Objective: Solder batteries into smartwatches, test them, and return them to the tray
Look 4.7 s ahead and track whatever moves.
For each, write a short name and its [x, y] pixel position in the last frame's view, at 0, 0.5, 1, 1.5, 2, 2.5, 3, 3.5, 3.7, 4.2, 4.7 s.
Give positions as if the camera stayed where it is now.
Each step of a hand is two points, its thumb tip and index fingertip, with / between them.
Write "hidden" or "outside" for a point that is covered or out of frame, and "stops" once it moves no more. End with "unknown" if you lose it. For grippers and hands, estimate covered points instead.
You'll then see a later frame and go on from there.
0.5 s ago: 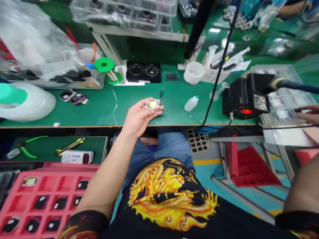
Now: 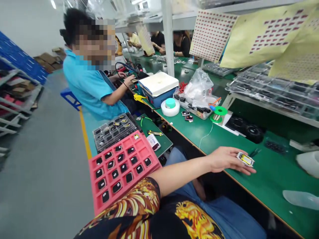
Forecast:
silver smartwatch body with yellow battery: [245, 159] [237, 158] [241, 160] [238, 158] [237, 157] [238, 158] [241, 161] [241, 161] [240, 161] [242, 163] [240, 158]
black smartwatch screen: hidden hidden [257, 161] [239, 158] [240, 157] [240, 158] [241, 161] [241, 162] [240, 161] [242, 163] [240, 158]
left hand: [250, 168]/[252, 159] [243, 167]/[244, 156] [244, 170]/[244, 157] [246, 171]/[247, 158] [244, 167]/[246, 156] [245, 163]/[244, 154] [244, 167]/[246, 158] [244, 166]/[246, 158] [242, 166]/[244, 158] [244, 168]/[245, 160] [246, 163]/[244, 154]

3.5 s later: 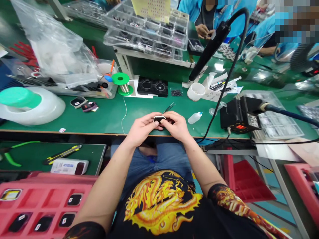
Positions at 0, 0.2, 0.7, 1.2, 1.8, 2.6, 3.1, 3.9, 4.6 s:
left hand: [161, 123]/[162, 114] [160, 123]/[160, 115] [162, 124]/[162, 116] [161, 119]/[159, 112] [162, 121]/[160, 115] [160, 121]/[159, 117] [163, 125]/[164, 122] [165, 127]/[167, 122] [165, 127]/[166, 123]
right hand: [161, 120]/[160, 118] [160, 121]/[159, 119] [161, 121]/[160, 120] [160, 122]/[161, 111] [162, 119]/[157, 115] [159, 121]/[160, 125] [161, 123]/[164, 122] [164, 120]/[166, 118] [165, 118]/[167, 117]

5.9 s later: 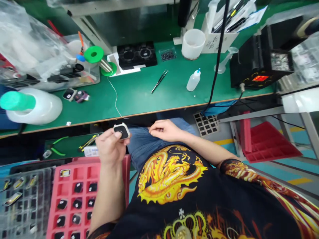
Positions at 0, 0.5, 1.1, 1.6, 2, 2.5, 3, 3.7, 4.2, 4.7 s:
silver smartwatch body with yellow battery: [122, 131] [149, 139] [148, 140] [147, 140] [146, 141] [148, 136] [152, 127] [145, 127] stops
black smartwatch screen: [122, 131] [149, 139] [148, 140] [147, 140] [146, 141] [148, 136] [152, 127] [145, 127] stops
left hand: [122, 133]/[124, 135] [148, 140]/[151, 144] [148, 140]/[150, 144] [147, 140]/[149, 145] [145, 140]/[147, 145] [147, 138]/[149, 142] [152, 129]/[152, 134] [144, 123]/[145, 127] stops

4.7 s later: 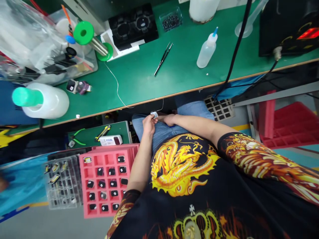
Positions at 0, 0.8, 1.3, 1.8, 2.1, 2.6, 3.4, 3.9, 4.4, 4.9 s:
right hand: [162, 125]/[163, 122] [162, 117]/[156, 112] [160, 117]/[156, 106] [160, 117]/[157, 113] [159, 118]/[157, 113] [159, 117]/[157, 114] [162, 111]/[161, 113] [160, 103]/[161, 105] [160, 97]/[168, 97] [162, 94]/[172, 97]

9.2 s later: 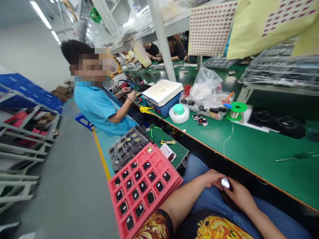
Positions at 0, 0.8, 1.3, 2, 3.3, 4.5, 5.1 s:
left hand: [225, 176]/[224, 180] [225, 177]/[224, 180] [224, 175]/[224, 179] [227, 178]/[225, 183] [227, 182]/[225, 176] [229, 183]/[225, 178] [229, 196]/[228, 185]
right hand: [222, 184]/[220, 179] [222, 184]/[221, 181] [222, 183]/[221, 179] [224, 182]/[225, 176] [225, 179]/[221, 177] [225, 182]/[223, 181] [228, 195]/[225, 189]

